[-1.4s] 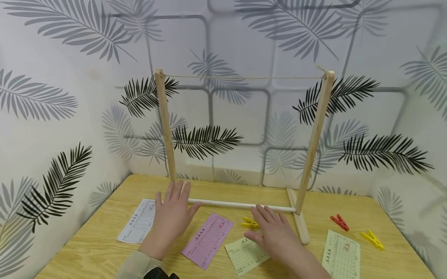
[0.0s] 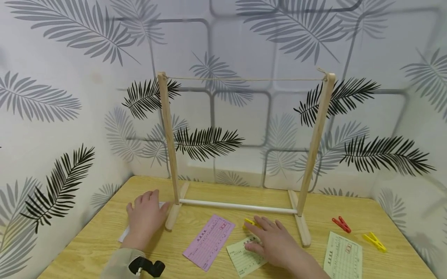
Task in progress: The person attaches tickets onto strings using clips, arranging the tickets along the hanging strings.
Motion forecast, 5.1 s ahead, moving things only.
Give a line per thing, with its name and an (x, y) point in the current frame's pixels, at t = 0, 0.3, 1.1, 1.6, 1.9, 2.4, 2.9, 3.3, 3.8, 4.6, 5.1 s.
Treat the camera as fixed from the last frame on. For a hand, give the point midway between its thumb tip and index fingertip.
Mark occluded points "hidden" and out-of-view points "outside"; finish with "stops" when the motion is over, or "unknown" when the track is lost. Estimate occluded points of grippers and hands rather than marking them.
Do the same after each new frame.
white paper ticket: (127, 231) (127, 231) (147, 219) (146, 218) (144, 217) (143, 216) (142, 215) (142, 214) (140, 215) (139, 210) (136, 206)
left hand: (169, 191) (164, 194) (151, 204) (151, 208) (150, 208) (149, 208) (151, 207) (149, 205) (142, 201) (142, 195) (141, 189)

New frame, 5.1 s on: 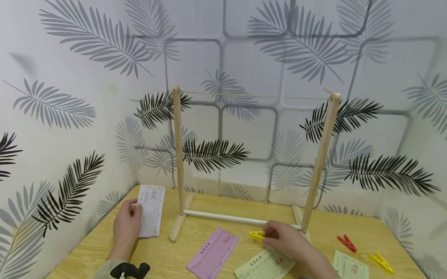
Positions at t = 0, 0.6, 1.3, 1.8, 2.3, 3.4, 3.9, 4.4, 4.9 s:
white paper ticket: (150, 211) (151, 198) (158, 183) (167, 182) (175, 183) (199, 173) (204, 163) (205, 150) (202, 138)
yellow clothespin: (258, 235) (256, 219) (255, 209) (255, 206) (256, 204) (254, 162) (239, 125) (217, 96) (210, 85)
left hand: (147, 197) (149, 185) (153, 171) (161, 169) (168, 170) (190, 161) (194, 152) (194, 139) (190, 130)
right hand: (259, 228) (258, 213) (258, 204) (259, 201) (261, 200) (254, 155) (239, 121) (220, 95) (211, 83)

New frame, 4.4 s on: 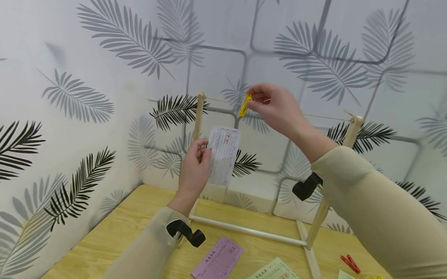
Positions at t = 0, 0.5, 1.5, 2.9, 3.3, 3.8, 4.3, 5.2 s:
white paper ticket: (222, 157) (221, 145) (220, 137) (220, 137) (220, 136) (218, 135) (215, 134) (214, 133)
yellow clothespin: (245, 105) (237, 94) (223, 93) (223, 102) stops
left hand: (212, 145) (210, 135) (208, 129) (207, 127) (206, 129) (203, 133) (200, 142) (196, 159)
right hand: (246, 104) (237, 92) (224, 91) (222, 99) (221, 99) (220, 99) (227, 98) (269, 147)

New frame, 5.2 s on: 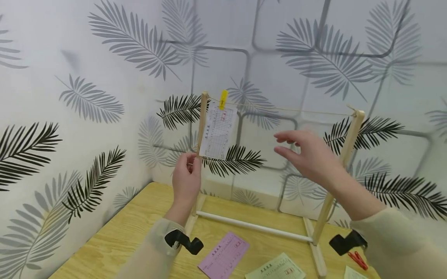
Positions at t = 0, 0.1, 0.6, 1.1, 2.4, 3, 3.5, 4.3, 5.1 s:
left hand: (201, 156) (202, 160) (212, 175) (224, 189) (237, 215) (236, 220) (235, 223) (235, 230) (234, 232)
right hand: (271, 143) (275, 155) (290, 193) (299, 214) (310, 252) (313, 267) (315, 271) (315, 276) outside

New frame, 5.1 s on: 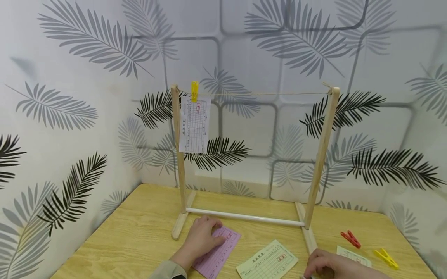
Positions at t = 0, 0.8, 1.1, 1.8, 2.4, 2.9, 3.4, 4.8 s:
pink paper ticket: (219, 253) (218, 251) (217, 251) (218, 250) (220, 243) (223, 240) (223, 239) (222, 226)
grey clothespin: (305, 277) (306, 273) (307, 273) (312, 271) (311, 272) (313, 273) (311, 271) (306, 250)
left hand: (225, 225) (222, 228) (222, 233) (223, 228) (222, 219) (222, 216) (222, 214) (217, 204)
right hand: (305, 266) (305, 263) (307, 264) (310, 265) (307, 262) (308, 264) (309, 261) (305, 235)

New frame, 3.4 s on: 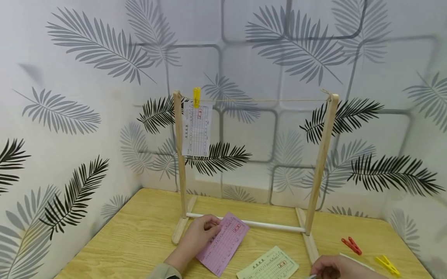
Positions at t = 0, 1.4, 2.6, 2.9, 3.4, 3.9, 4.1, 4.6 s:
pink paper ticket: (223, 244) (223, 231) (225, 206) (225, 195) (227, 176) (225, 166) (225, 163) (227, 157)
grey clothespin: (312, 277) (307, 256) (298, 208) (293, 183) (281, 144) (268, 118) (262, 109) (244, 96)
left hand: (223, 219) (217, 208) (218, 185) (218, 176) (218, 160) (216, 151) (215, 148) (217, 143)
right hand: (310, 267) (306, 241) (294, 195) (290, 174) (278, 138) (266, 114) (260, 106) (243, 93)

